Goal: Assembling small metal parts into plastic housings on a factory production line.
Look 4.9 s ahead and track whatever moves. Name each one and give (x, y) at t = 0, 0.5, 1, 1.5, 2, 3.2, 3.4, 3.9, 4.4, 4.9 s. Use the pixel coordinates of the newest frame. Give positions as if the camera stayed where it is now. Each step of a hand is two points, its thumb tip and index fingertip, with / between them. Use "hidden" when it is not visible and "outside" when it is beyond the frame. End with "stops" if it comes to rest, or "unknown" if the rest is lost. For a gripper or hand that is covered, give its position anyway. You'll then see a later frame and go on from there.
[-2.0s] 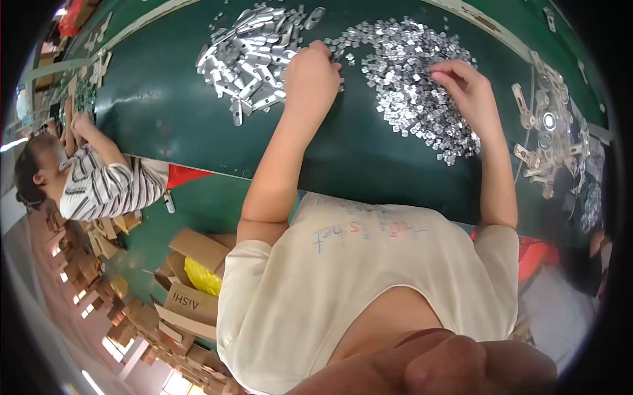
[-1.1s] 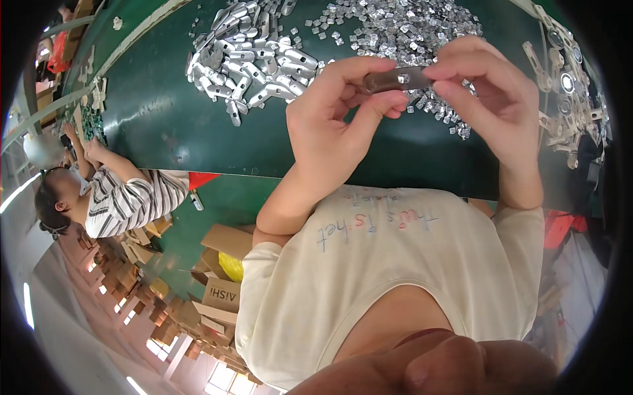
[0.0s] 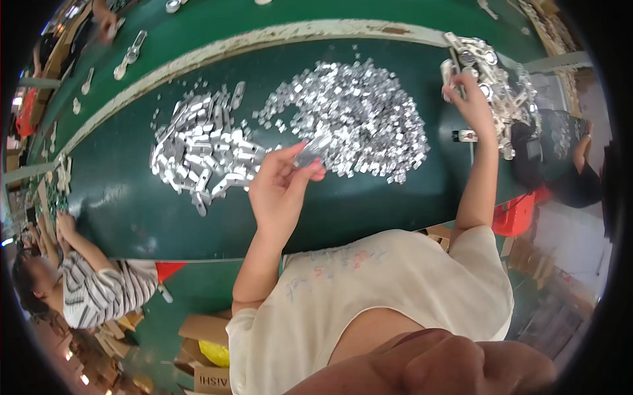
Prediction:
cream plastic housing: (451, 81) (340, 165) (339, 167) (337, 162) hidden hidden hidden hidden hidden hidden
silver oblong cover plate: hidden hidden hidden hidden hidden (304, 153) (312, 153) (308, 154) (319, 146) (329, 154)
small square silver button: hidden hidden hidden hidden hidden (345, 157) (347, 158) (353, 140) (346, 138) (338, 152)
left hand: (313, 165)/(304, 146) (323, 178)/(320, 152) (329, 173)/(324, 157) (319, 162)/(309, 152) (241, 148)/(240, 131) (301, 157)/(291, 132) (300, 158)/(292, 138) (308, 155)/(310, 138) (310, 157)/(307, 137) (322, 164)/(320, 147)
right hand: (445, 89)/(453, 82) (363, 168)/(347, 147) (363, 167)/(346, 150) (345, 164)/(346, 145) (288, 31)/(288, 28) (354, 159)/(336, 132) (355, 160)/(337, 131) (359, 146)/(346, 133) (356, 143)/(347, 127) (352, 158)/(345, 143)

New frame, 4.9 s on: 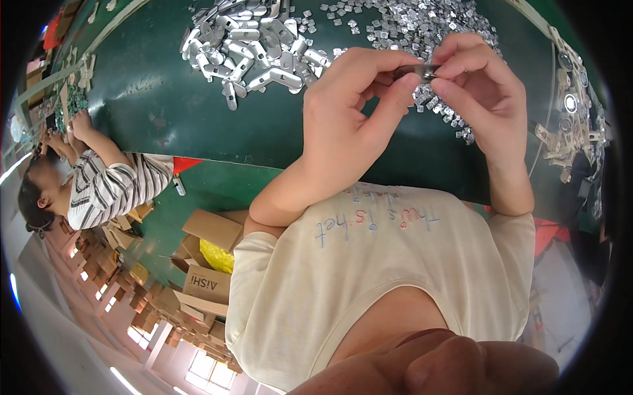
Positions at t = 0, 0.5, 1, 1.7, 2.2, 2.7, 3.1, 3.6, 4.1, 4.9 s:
silver oblong cover plate: (417, 72) (405, 49) (364, 39) (368, 46) (361, 31) hidden hidden hidden hidden hidden
cream plastic housing: hidden hidden hidden outside outside (416, 55) (413, 54) (386, 32) hidden hidden
left hand: (405, 81)/(407, 60) (394, 62)/(391, 34) (360, 50)/(353, 33) (365, 56)/(359, 35) (358, 48)/(347, 18) (378, 76)/(378, 39) (386, 62)/(377, 39) (366, 41)/(353, 34) (335, 89)/(313, 83) (336, 59)/(331, 37)
right hand: (443, 89)/(442, 67) (427, 64)/(419, 38) unknown

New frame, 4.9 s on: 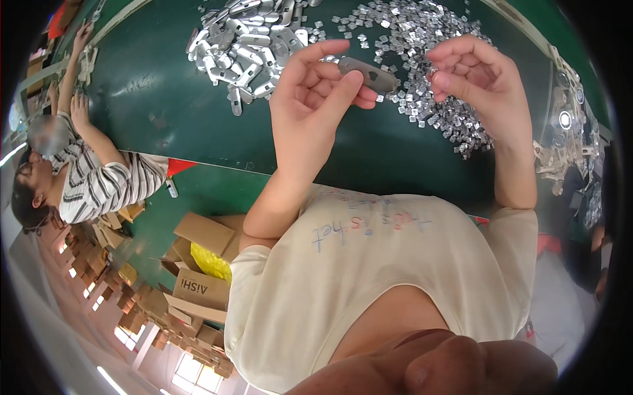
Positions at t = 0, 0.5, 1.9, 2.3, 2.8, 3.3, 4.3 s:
silver oblong cover plate: (368, 75) (398, 79) (400, 107) (393, 69) (357, 41) (370, 46) (397, 81)
left hand: (352, 75)/(348, 52) (389, 94)/(381, 61) (391, 121)/(397, 92) (383, 83)/(379, 55) (353, 50)/(348, 36) (364, 55)/(360, 41) (395, 88)/(393, 66)
right hand: (439, 78)/(431, 54) (440, 103)/(432, 72) (437, 124)/(423, 111) (428, 104)/(426, 59) outside unknown

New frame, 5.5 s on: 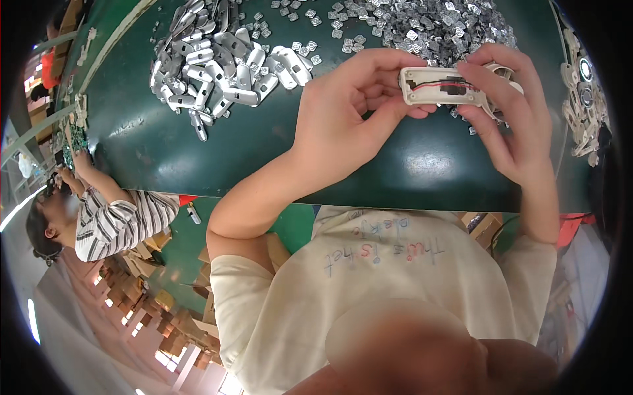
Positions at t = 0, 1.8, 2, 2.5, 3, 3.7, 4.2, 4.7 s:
silver oblong cover plate: hidden hidden hidden (351, 32) (393, 51) (386, 42) (369, 25) (368, 23)
small square silver button: hidden hidden hidden (422, 8) (400, 48) hidden hidden hidden
left hand: (411, 98)/(415, 61) (306, 55)/(288, 41) (326, 8)/(315, 0) (331, 42)/(332, 4) (382, 72)/(373, 31) (390, 61)/(380, 36) (369, 40)/(359, 21) (365, 41)/(356, 19)
right hand: (469, 107)/(467, 68) (426, 44)/(415, 19) (434, 41)/(432, 32) (444, 23)/(427, 14) (446, 64)/(429, 37) (425, 49)/(409, 13) unknown

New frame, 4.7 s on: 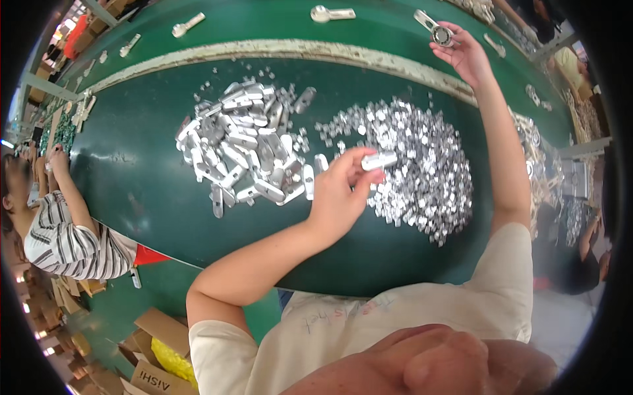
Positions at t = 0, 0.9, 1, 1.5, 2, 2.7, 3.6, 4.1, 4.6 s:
cream plastic housing: (435, 29) (420, 184) (419, 185) (430, 201) (440, 45) hidden hidden hidden hidden
silver oblong cover plate: hidden hidden hidden hidden hidden hidden (412, 180) (404, 184) (386, 170)
left hand: (374, 173)/(372, 155) (401, 200)/(401, 174) (392, 194)/(395, 171) (392, 190)/(402, 184) (335, 160)/(314, 151) (334, 159)/(323, 144) (405, 191)/(405, 164) (399, 198)/(404, 172) (381, 178)/(381, 158)
right hand: (454, 34)/(438, 25) (426, 197)/(429, 173) (423, 199)/(426, 175) (414, 197)/(426, 189) (442, 49)/(443, 46) (420, 160)/(420, 154) (440, 183)/(438, 172) (430, 202)/(424, 194) (477, 55)/(493, 41)

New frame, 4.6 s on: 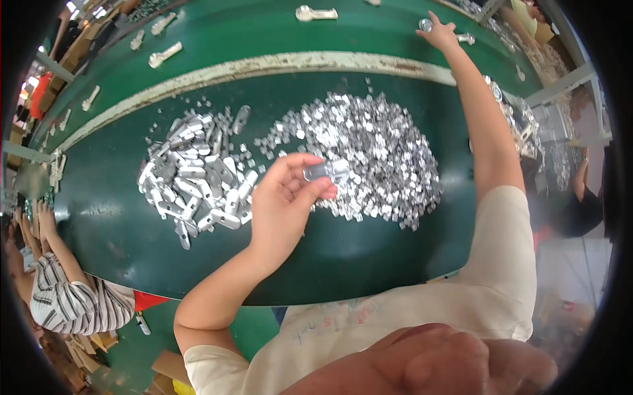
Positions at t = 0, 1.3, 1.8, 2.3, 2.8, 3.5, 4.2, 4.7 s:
cream plastic housing: (429, 27) (390, 169) (381, 173) hidden hidden hidden hidden hidden
silver oblong cover plate: hidden hidden hidden hidden hidden (282, 153) (331, 180) (328, 180)
small square silver button: hidden hidden hidden hidden hidden (355, 145) (335, 179) hidden
left hand: (323, 181)/(319, 161) (343, 202)/(338, 174) (335, 191)/(333, 174) (303, 126)/(267, 116) (255, 179)/(245, 172) (278, 138)/(282, 144) (330, 191)/(326, 166) (330, 190)/(329, 166)
right hand: (414, 31)/(428, 12) (375, 198)/(373, 163) (366, 197)/(366, 171) (341, 85)/(344, 85) (359, 169)/(350, 149) (364, 146)/(357, 134) (367, 182)/(361, 173) (365, 186)/(358, 166)

